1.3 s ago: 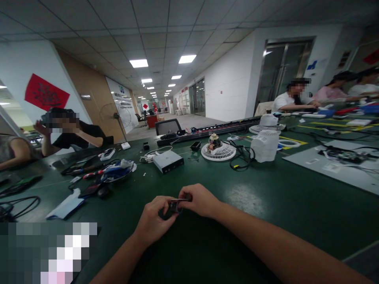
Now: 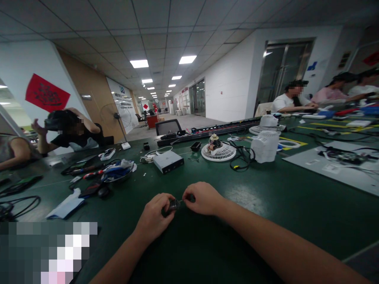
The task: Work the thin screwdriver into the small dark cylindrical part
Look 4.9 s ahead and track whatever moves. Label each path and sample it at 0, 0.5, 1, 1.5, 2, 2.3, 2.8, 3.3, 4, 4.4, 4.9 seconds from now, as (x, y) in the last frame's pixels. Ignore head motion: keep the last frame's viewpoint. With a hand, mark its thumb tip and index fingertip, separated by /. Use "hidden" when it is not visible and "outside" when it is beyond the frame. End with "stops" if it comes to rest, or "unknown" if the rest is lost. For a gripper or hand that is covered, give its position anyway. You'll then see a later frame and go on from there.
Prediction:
thin screwdriver with dark handle: (187, 199) (188, 199) (190, 194) (188, 190) (188, 191) (187, 191) (186, 193) (186, 200) (188, 199) (184, 208) (190, 188)
small dark cylindrical part: (172, 205) (173, 206) (169, 203) (171, 203) (174, 206) (176, 209) (165, 199) (169, 203) (172, 206) (164, 202) (167, 202)
left hand: (170, 211)/(167, 213) (171, 212)/(168, 214) (167, 208)/(164, 209) (171, 209)/(165, 210) (174, 213)/(168, 217) (175, 214)/(170, 219) (166, 202)/(160, 204) (168, 207)/(162, 208) (170, 210)/(165, 211) (163, 205)/(162, 204) (167, 206)/(170, 194)
right hand: (187, 201)/(184, 202) (187, 203)/(185, 203) (185, 209)/(188, 202) (182, 199)/(178, 197) (180, 205)/(181, 202) (180, 209)/(180, 205) (185, 196)/(180, 194) (186, 202)/(179, 202) (187, 202)/(181, 203) (176, 225)/(176, 216) (181, 202)/(180, 199)

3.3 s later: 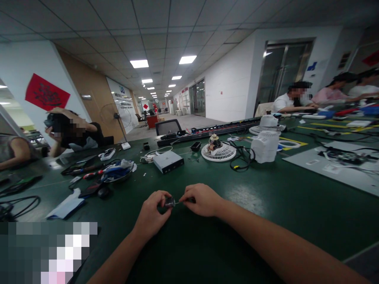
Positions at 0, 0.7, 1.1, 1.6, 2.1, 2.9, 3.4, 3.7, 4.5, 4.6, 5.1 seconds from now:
thin screwdriver with dark handle: (186, 200) (188, 199) (184, 208) (189, 188) (188, 191) (187, 199) (188, 203) (186, 197) (186, 198) stops
small dark cylindrical part: (169, 204) (171, 206) (164, 202) (166, 202) (172, 206) (176, 211) (178, 215) (174, 213) (166, 204) (168, 205) (169, 206)
left hand: (167, 208)/(162, 208) (170, 210)/(165, 212) (163, 205)/(162, 205) (167, 207)/(170, 194) (177, 212)/(178, 198) (178, 217)/(182, 203) (179, 223)/(185, 209) (179, 221)/(182, 208) (170, 207)/(169, 201) (171, 208)/(171, 201) (172, 211)/(173, 202)
right hand: (186, 203)/(179, 202) (187, 203)/(180, 204) (176, 225)/(176, 216) (181, 203)/(179, 199) (178, 201)/(178, 199) (178, 207)/(183, 205) (184, 213)/(185, 212) (182, 209)/(183, 210) (184, 201)/(180, 200) stops

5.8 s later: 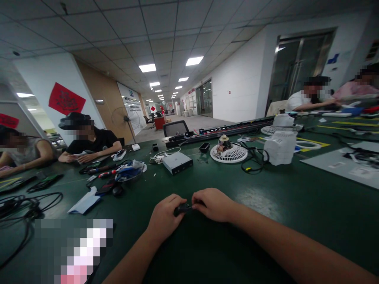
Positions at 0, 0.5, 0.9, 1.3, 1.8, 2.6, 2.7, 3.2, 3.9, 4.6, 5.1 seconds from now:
thin screwdriver with dark handle: (198, 204) (194, 196) (196, 194) (198, 197) (194, 211) (196, 201) (196, 202) (195, 199) (195, 199) (196, 203) (196, 197)
small dark cylindrical part: (182, 208) (174, 202) (178, 203) (181, 199) (176, 198) (178, 203) (178, 205) (178, 205) (177, 203) (176, 204) (180, 204)
left hand: (182, 211)/(187, 205) (176, 205)/(178, 197) (183, 208)/(184, 198) (183, 206)/(182, 194) (179, 205)/(179, 194) (181, 208)/(182, 200) (182, 209)/(183, 201) (181, 209)/(183, 201) (180, 207)/(181, 199) (178, 205)/(180, 197) (183, 208)/(184, 200)
right hand: (195, 206)/(194, 206) (191, 205)/(194, 201) (190, 204)/(187, 201) (188, 205)/(182, 202) (190, 216)/(178, 201) (194, 204)/(189, 202) (195, 204)/(189, 203) (194, 200)/(191, 202) (195, 201)/(192, 201) (195, 221)/(198, 212) (193, 204)/(188, 201)

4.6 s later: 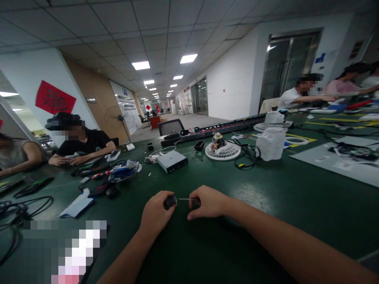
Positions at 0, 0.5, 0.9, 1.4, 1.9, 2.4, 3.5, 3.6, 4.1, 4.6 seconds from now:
thin screwdriver with dark handle: (191, 200) (191, 194) (189, 194) (189, 194) (187, 198) (189, 196) (192, 193) (189, 196) stops
small dark cylindrical part: (171, 202) (175, 202) (177, 205) (180, 207) (178, 207) (169, 201) (175, 202) (173, 200) (173, 202) (176, 206)
left hand: (173, 204)/(175, 195) (178, 206)/(179, 198) (183, 212)/(184, 197) (185, 215)/(185, 201) (184, 212)/(186, 201) (173, 203)/(172, 199) (172, 204)/(180, 195) (172, 204)/(178, 194) (173, 207)/(177, 197) (179, 210)/(179, 202)
right hand: (190, 218)/(192, 209) (187, 202)/(183, 199) (184, 203)/(181, 202) (184, 205)/(185, 202) (183, 207)/(184, 203) (189, 198)/(184, 198) (189, 194)/(188, 193) (187, 204)/(187, 197) (187, 201)/(185, 199) (186, 202)/(182, 201)

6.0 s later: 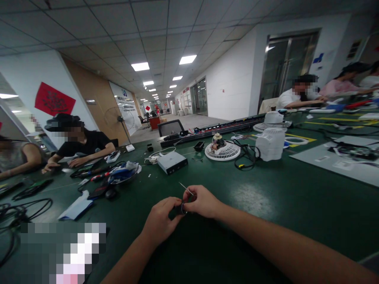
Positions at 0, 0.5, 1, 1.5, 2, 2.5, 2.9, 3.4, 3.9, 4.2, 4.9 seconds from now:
thin screwdriver with dark handle: (190, 192) (191, 191) (189, 199) (190, 200) (190, 198) (191, 202) (191, 200) (193, 196) (195, 188) (194, 192) (196, 191)
small dark cylindrical part: (179, 208) (172, 202) (173, 203) (173, 206) (174, 206) (175, 206) (175, 205) (171, 203) (174, 204) (178, 207) (177, 207)
left hand: (181, 213)/(185, 206) (174, 204)/(175, 199) (174, 207)/(176, 203) (174, 209)/(177, 205) (175, 209)/(177, 204) (176, 209)/(178, 203) (177, 210)/(180, 203) (171, 206)/(175, 200) (177, 209)/(178, 201) (180, 213)/(183, 203) (180, 211)/(181, 204)
right hand: (183, 209)/(183, 202) (190, 195)/(185, 194) (190, 202)/(183, 202) (190, 203)/(184, 204) (188, 201)/(185, 201) (191, 203)/(188, 205) (189, 203)/(186, 203) (188, 203)/(193, 202) (188, 198)/(184, 199) (186, 202)/(184, 202) (184, 204)/(183, 202)

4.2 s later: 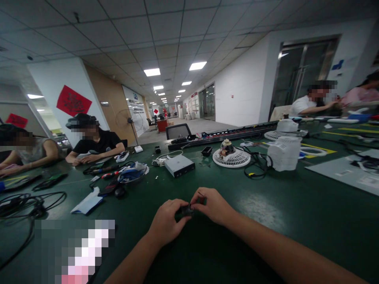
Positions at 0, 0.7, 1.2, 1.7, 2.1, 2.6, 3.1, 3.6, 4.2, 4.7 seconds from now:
thin screwdriver with dark handle: (201, 196) (204, 196) (204, 196) (202, 197) (201, 203) (198, 202) (201, 201) (198, 210) (204, 200) (196, 202)
small dark cylindrical part: (185, 211) (184, 210) (184, 208) (184, 211) (184, 212) (184, 213) (177, 205) (181, 209) (182, 208) (177, 205)
left hand: (187, 217)/(190, 207) (187, 215)/(188, 208) (186, 214)/(187, 206) (187, 216)/(189, 208) (188, 218)/(190, 210) (188, 219)/(191, 210) (179, 210)/(179, 201) (183, 214)/(186, 204) (181, 213)/(186, 203) (178, 210)/(181, 197)
right hand: (193, 206)/(191, 206) (191, 209)/(190, 207) (193, 208)/(190, 205) (191, 212)/(191, 208) (193, 214)/(192, 210) (193, 212)/(193, 209) (203, 203)/(197, 203) (199, 210)/(195, 212) (202, 203)/(204, 206) (193, 216)/(190, 211)

